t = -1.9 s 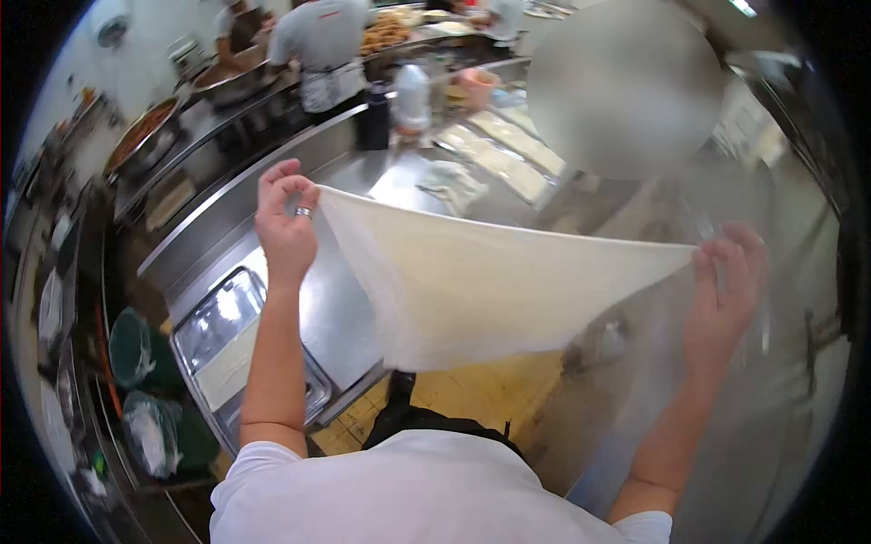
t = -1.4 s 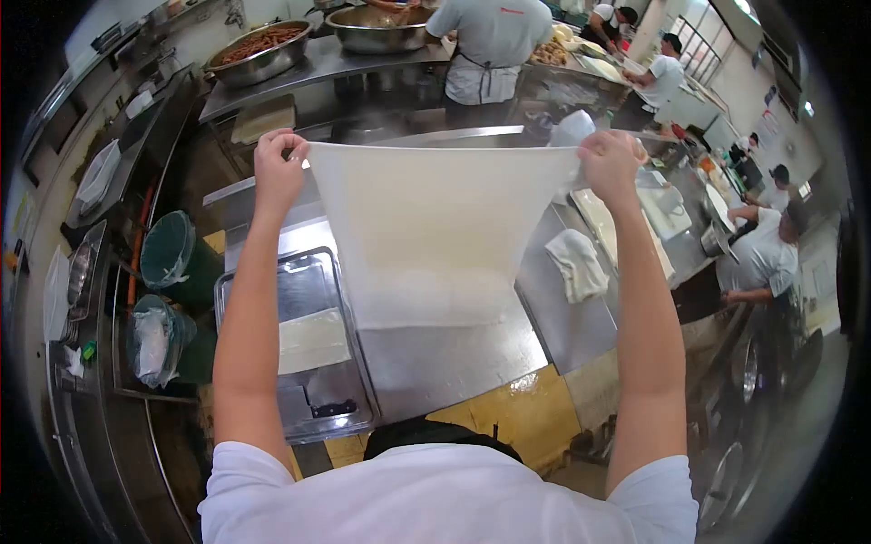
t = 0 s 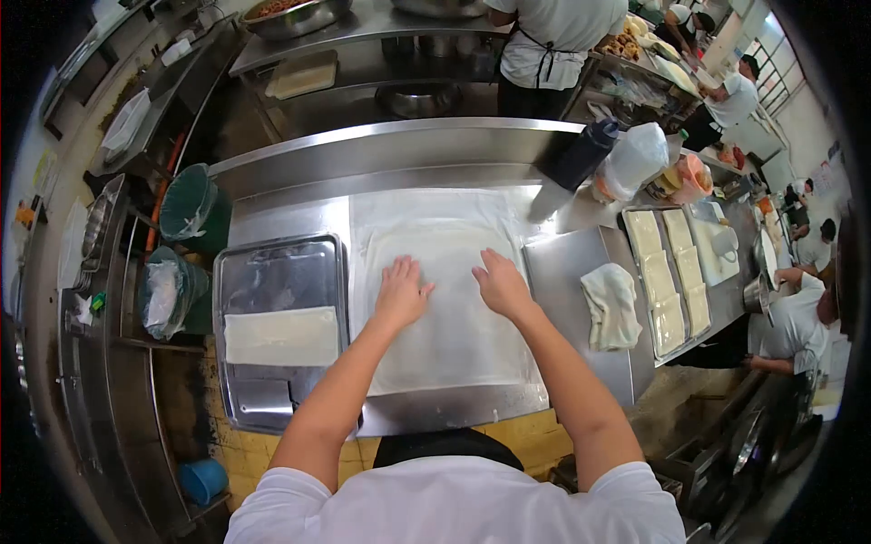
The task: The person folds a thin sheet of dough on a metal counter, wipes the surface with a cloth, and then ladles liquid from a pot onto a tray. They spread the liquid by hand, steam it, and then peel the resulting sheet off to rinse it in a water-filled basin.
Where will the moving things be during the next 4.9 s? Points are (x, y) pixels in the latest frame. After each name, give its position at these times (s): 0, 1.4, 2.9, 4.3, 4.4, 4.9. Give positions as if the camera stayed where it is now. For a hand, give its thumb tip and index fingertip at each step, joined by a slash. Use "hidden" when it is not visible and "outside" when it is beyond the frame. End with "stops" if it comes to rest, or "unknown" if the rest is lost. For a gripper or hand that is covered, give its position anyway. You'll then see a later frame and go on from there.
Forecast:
white steaming cloth: (446, 292) (433, 275) (432, 291) (437, 301) (442, 310) (480, 390)
left hand: (428, 284)/(413, 261) (332, 226)/(332, 223) (372, 297)/(373, 286) (357, 282)/(355, 280) (353, 282)/(352, 281) (385, 441)/(381, 425)
right hand: (476, 270)/(485, 254) (529, 222)/(528, 220) (506, 237)/(523, 195) (478, 291)/(486, 267) (501, 284)/(507, 270) (529, 423)/(528, 407)

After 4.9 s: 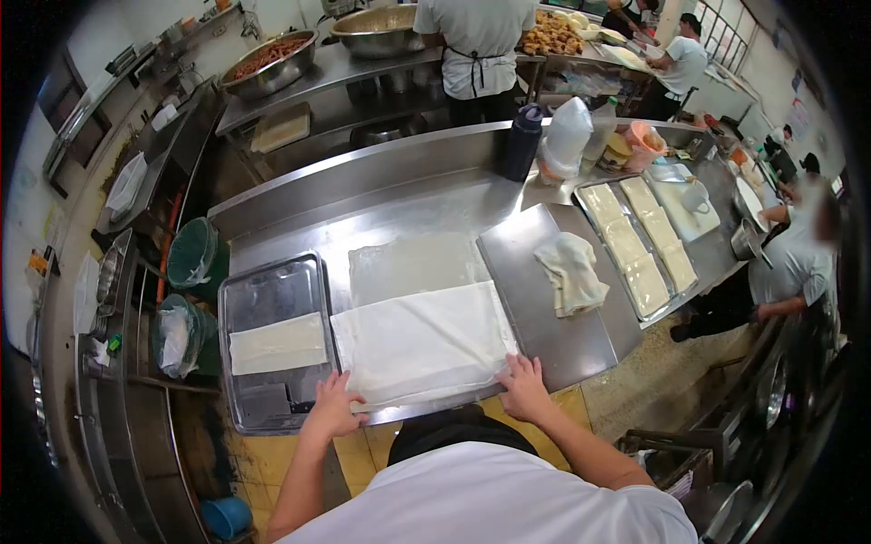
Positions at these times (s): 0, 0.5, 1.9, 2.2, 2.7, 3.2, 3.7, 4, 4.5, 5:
white steaming cloth: (425, 343) (446, 381) outside outside hidden hidden hidden hidden hidden hidden
left hand: (365, 419)/(361, 405) (453, 411)/(454, 396) outside outside outside outside outside outside outside unknown
right hand: (505, 393)/(501, 378) (505, 416)/(513, 392) outside outside outside outside outside outside outside unknown

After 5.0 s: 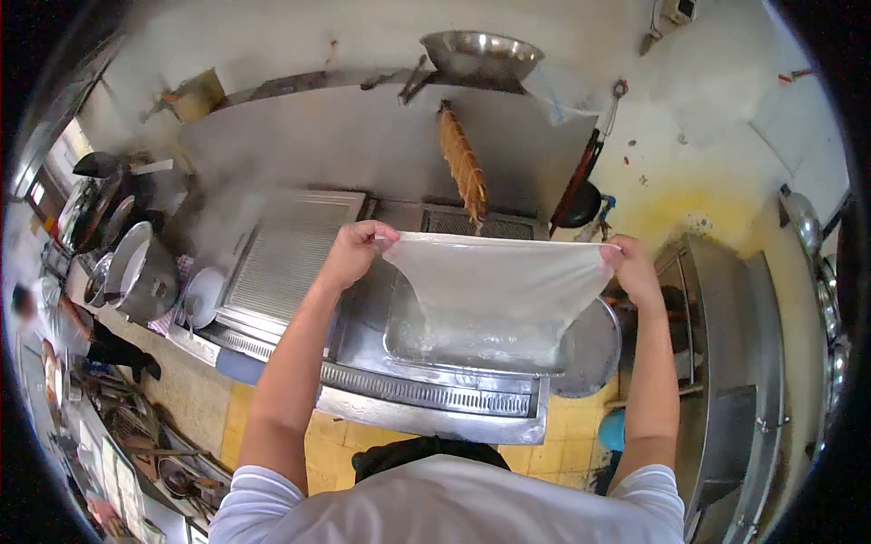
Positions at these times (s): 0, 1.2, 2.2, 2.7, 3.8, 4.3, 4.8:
white steaming cloth: (493, 288) (148, 244) (248, 300) (265, 271) (252, 257) (246, 248) (237, 248)
left hand: (385, 247)/(392, 238) (98, 187)/(104, 181) (225, 266)/(223, 267) (245, 219)/(245, 219) (248, 215)/(252, 205) (249, 215)/(256, 206) (221, 298)/(225, 291)
right hand: (604, 250)/(602, 254) (166, 191)/(180, 192) (322, 289)/(329, 291) (344, 240)/(349, 241) (262, 218)/(277, 216) (235, 265)/(237, 266) (222, 294)/(227, 294)

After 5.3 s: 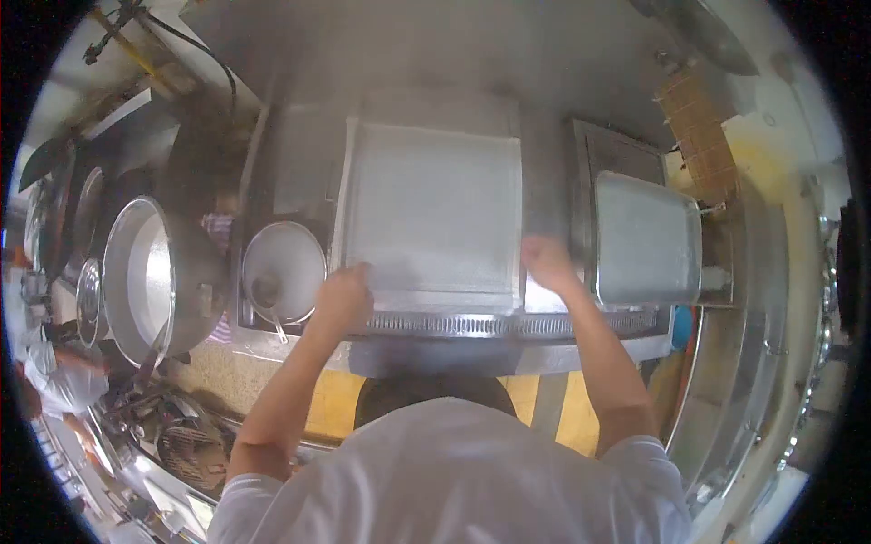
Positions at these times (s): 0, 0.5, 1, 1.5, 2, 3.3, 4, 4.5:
long ladle with wooden handle: (152, 356) (152, 356) (152, 356) (152, 356) (152, 356) (121, 310) (141, 336) (165, 274)
left hand: (365, 291)/(366, 277) (401, 357)/(401, 343) (351, 375)/(351, 362) (319, 407)/(318, 397) (356, 397)/(356, 386) (138, 380)/(137, 371) (150, 370)/(145, 364) (150, 370)/(146, 364)
right hand: (525, 252)/(521, 245) (503, 133)/(509, 113) (513, 283)/(534, 242) (358, 272)/(363, 278) (509, 295)/(511, 287) (99, 330)/(91, 319) (118, 376)/(125, 370) (166, 308)/(163, 294)

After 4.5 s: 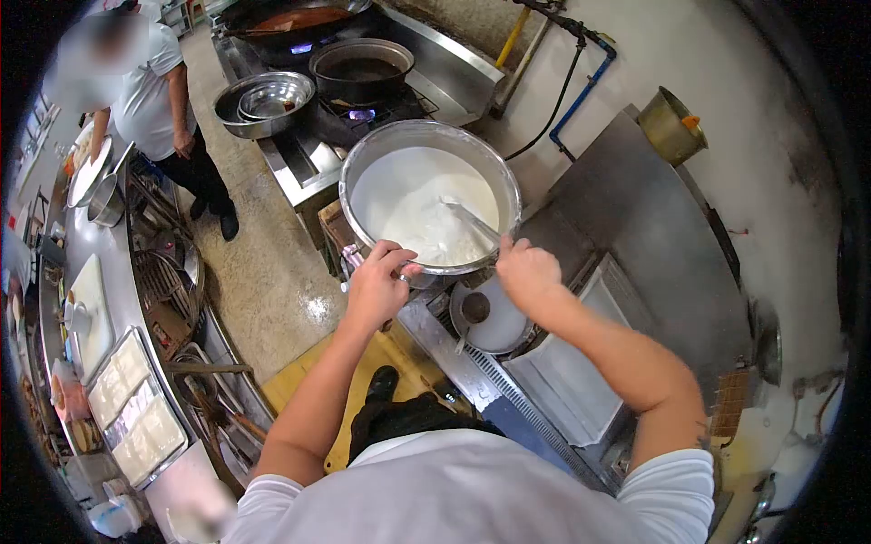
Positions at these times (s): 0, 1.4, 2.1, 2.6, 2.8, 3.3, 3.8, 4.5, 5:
long ladle with wooden handle: (476, 224) (476, 255) (466, 240) (513, 252) (522, 269) (513, 153) (429, 123) (332, 147) (330, 188)
small metal dipper cup: (475, 309) (475, 309) (475, 309) (474, 309) (474, 309) (474, 308) (495, 297) (467, 173) (443, 171)
left hand: (417, 267)/(414, 257) (419, 267)/(415, 259) (421, 268)/(418, 256) (538, 314)/(566, 294) (562, 312)/(569, 309) (527, 165)/(545, 162) (433, 99)/(433, 90) (326, 127)/(321, 120) (341, 180)/(342, 171)
right hand: (513, 264)/(514, 252) (502, 262)/(519, 269) (518, 298)/(507, 303) (564, 350)/(556, 325) (607, 341)/(588, 328) (466, 336)/(477, 344) (494, 324)/(489, 319) (490, 186)/(489, 184) (455, 192)/(456, 192)

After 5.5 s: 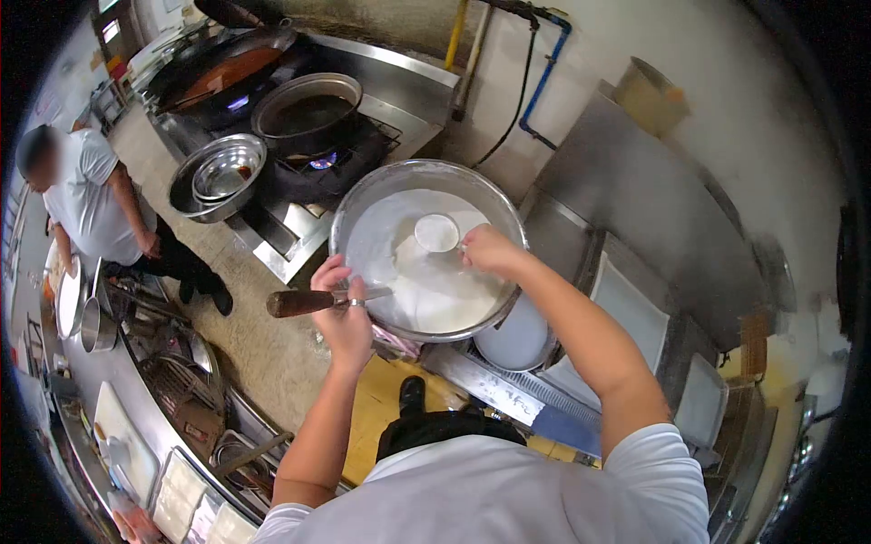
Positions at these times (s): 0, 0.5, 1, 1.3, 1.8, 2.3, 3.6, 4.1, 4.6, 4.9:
small metal dipper cup: (437, 237) (568, 262) (653, 328) (651, 336) (640, 347) (641, 361) (681, 350) (682, 344) (652, 342) (567, 340)
left hand: (360, 283)/(350, 274) (438, 377)/(429, 368) (594, 385)/(598, 374) (599, 394)/(601, 384) (580, 384)/(583, 375) (551, 383)/(553, 375) (629, 331)/(618, 303) (641, 365)/(636, 335) (539, 328)/(533, 315) (519, 369)/(515, 364)
right hand: (468, 256)/(465, 256) (596, 297)/(589, 296) (657, 351)/(657, 358) (648, 354)/(648, 360) (638, 365)/(636, 369) (641, 380)/(641, 381) (668, 384)/(676, 365) (675, 380)/(678, 362) (652, 377)/(653, 360) (580, 373)/(571, 362)

